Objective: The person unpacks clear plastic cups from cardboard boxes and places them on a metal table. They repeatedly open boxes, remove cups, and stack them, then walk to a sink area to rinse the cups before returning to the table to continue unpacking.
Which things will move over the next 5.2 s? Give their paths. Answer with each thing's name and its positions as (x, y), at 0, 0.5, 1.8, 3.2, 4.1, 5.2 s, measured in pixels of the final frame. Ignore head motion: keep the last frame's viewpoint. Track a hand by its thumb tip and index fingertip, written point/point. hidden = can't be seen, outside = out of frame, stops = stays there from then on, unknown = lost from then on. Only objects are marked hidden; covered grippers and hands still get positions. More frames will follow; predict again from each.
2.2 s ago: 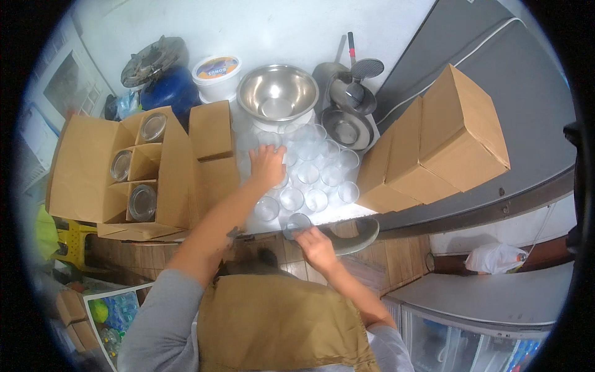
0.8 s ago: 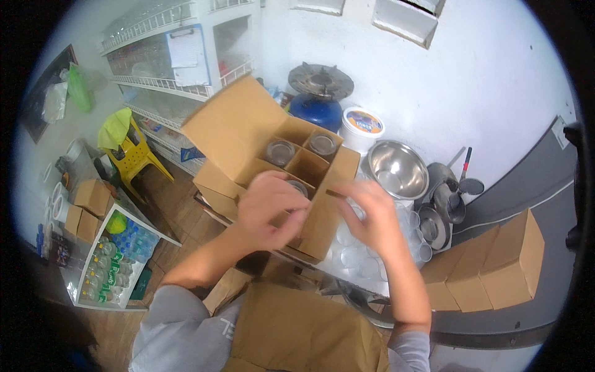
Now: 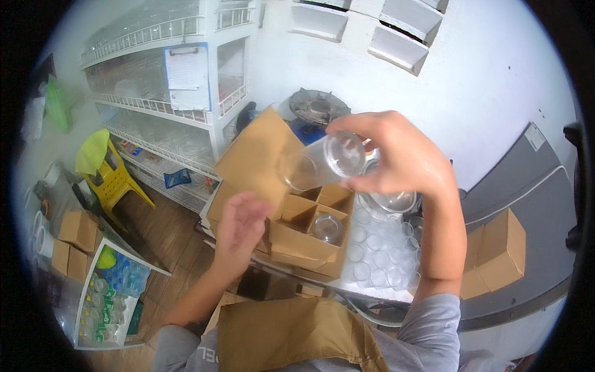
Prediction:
cardboard box with dividers: (305, 209) (305, 209) (305, 209) (305, 209) (159, 183) (83, 225)
clear drinking glass: (324, 160) (238, 233) (253, 284) (313, 297) (132, 340) (128, 357)
clear drinking glass: (325, 228) (328, 225) (261, 292) (324, 312) (142, 348) hidden
clear drinking glass: (344, 176) (344, 176) (344, 176) (309, 266) (115, 328) hidden
left hand: (260, 221)/(253, 194) (200, 218)/(205, 192) (260, 278)/(261, 261) (311, 305)/(309, 277) (132, 345)/(129, 338) (135, 363)/(131, 359)
right hand: (350, 182)/(333, 134) (317, 233)/(329, 207) (298, 303)/(280, 274) (336, 298)/(318, 252) (153, 272)/(142, 264) (126, 324)/(131, 330)

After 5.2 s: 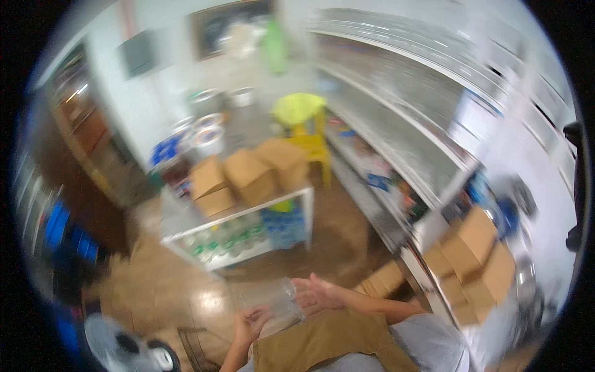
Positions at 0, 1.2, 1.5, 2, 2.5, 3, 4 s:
clear drinking glass: (270, 305) (471, 338) (464, 342) (460, 341) (461, 340) (457, 347) (311, 349)
left hand: (272, 315)/(271, 309) (462, 342)/(472, 344) (458, 343)/(462, 346) (459, 344)/(460, 345) (457, 345)/(459, 345) (456, 349)/(456, 348) (312, 364)/(313, 356)
right hand: (308, 278)/(292, 283) (469, 339)/(464, 328) (473, 350)/(464, 338) (463, 354)/(459, 353) (487, 346)/(495, 336) (478, 341)/(481, 336) (403, 350)/(402, 338)

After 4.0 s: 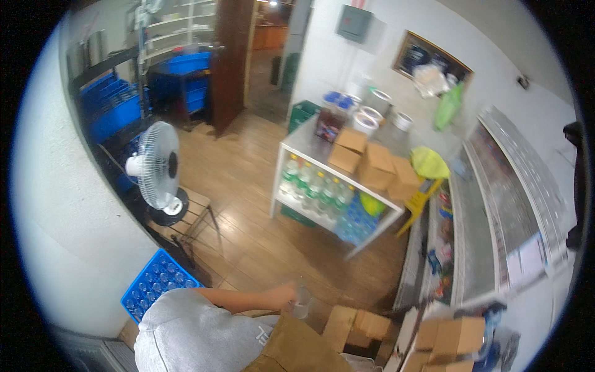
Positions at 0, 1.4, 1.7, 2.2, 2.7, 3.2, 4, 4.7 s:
clear drinking glass: (297, 299) (208, 109) (196, 99) (165, 95) (146, 80) (124, 75) (95, 89) (84, 99)
bunch of clear glasses: hidden (260, 118) (241, 102) (192, 84) (162, 75) (135, 76) (93, 94) (88, 100)
left hand: (284, 311)/(292, 306) (207, 126)/(204, 124) (194, 115)/(191, 114) (167, 109)/(164, 109) (148, 90)/(146, 91) (127, 84)/(125, 85) (95, 98)/(94, 98) (82, 109)/(82, 109)
right hand: (350, 365)/(358, 356) (261, 116)/(258, 113) (242, 99)/(239, 98) (195, 81)/(192, 81) (164, 74)/(162, 73) (137, 75)/(135, 74) (95, 94)/(93, 95) (88, 100)/(87, 102)

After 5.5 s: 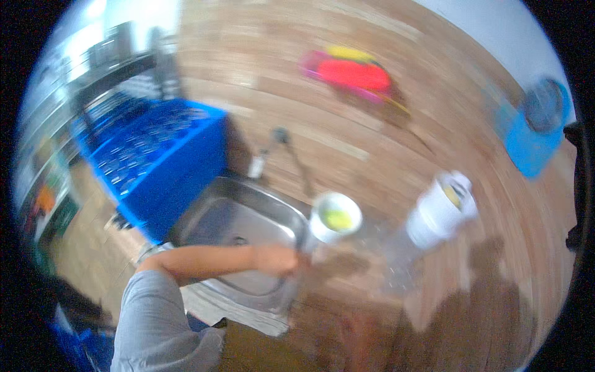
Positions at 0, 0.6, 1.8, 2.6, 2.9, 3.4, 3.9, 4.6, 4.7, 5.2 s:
left hand: (295, 274)/(309, 270) (129, 299)/(129, 298) (83, 293)/(84, 295) (62, 203)/(62, 204) (63, 174)/(64, 176) (77, 138)/(78, 138) (78, 137)/(78, 139) (98, 94)/(99, 93) stops
right hand: (342, 318)/(345, 310) (172, 259)/(167, 250) (65, 199)/(65, 199) (63, 152)/(63, 151) (73, 150)/(75, 148) (98, 139)/(101, 140) (121, 109)/(123, 109) (114, 97)/(115, 97) (114, 93)/(115, 93) (109, 88)/(109, 88)

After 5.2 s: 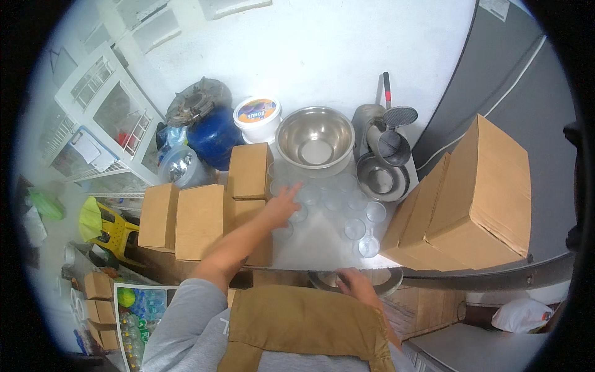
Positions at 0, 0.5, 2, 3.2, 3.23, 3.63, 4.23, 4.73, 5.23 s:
bunch of clear glasses: (288, 212) (289, 211) (289, 227) (286, 287) (283, 289) (241, 329) outside outside outside
bunch of clear glasses: (363, 228) (363, 228) (362, 219) (356, 224) (355, 225) (311, 287) (175, 364) outside outside
left hand: (284, 226)/(294, 213) (284, 226)/(298, 212) (291, 242)/(298, 236) (286, 305)/(295, 296) (285, 308)/(293, 299) (250, 340)/(251, 331) outside outside outside
right hand: (338, 283)/(339, 272) (338, 289)/(338, 277) (355, 229)/(354, 203) (356, 232)/(346, 224) (355, 234)/(345, 226) (321, 289)/(310, 284) (181, 362)/(174, 364) outside outside

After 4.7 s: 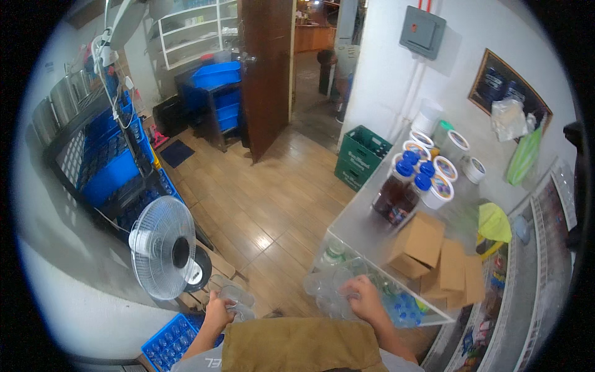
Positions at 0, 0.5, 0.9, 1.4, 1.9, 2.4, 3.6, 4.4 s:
bunch of clear glasses: (232, 299) (232, 199) (217, 161) (188, 143) (172, 108) (153, 95) (112, 117) (112, 113)
bunch of clear glasses: (337, 290) (299, 173) (270, 126) (220, 97) (193, 79) (168, 80) (118, 103) (118, 97)
left hand: (236, 315)/(234, 304) (231, 209)/(230, 204) (219, 171)/(218, 166) (194, 148)/(192, 147) (175, 111)/(173, 110) (155, 97)/(154, 97) (115, 119)/(114, 118) (113, 112)/(110, 113)
right hand: (350, 299)/(342, 289) (310, 191)/(303, 181) (284, 139)/(276, 134) (231, 105)/(225, 102) (201, 84)/(198, 81) (174, 84)/(171, 82) (120, 104)/(120, 106) (121, 99)/(118, 100)

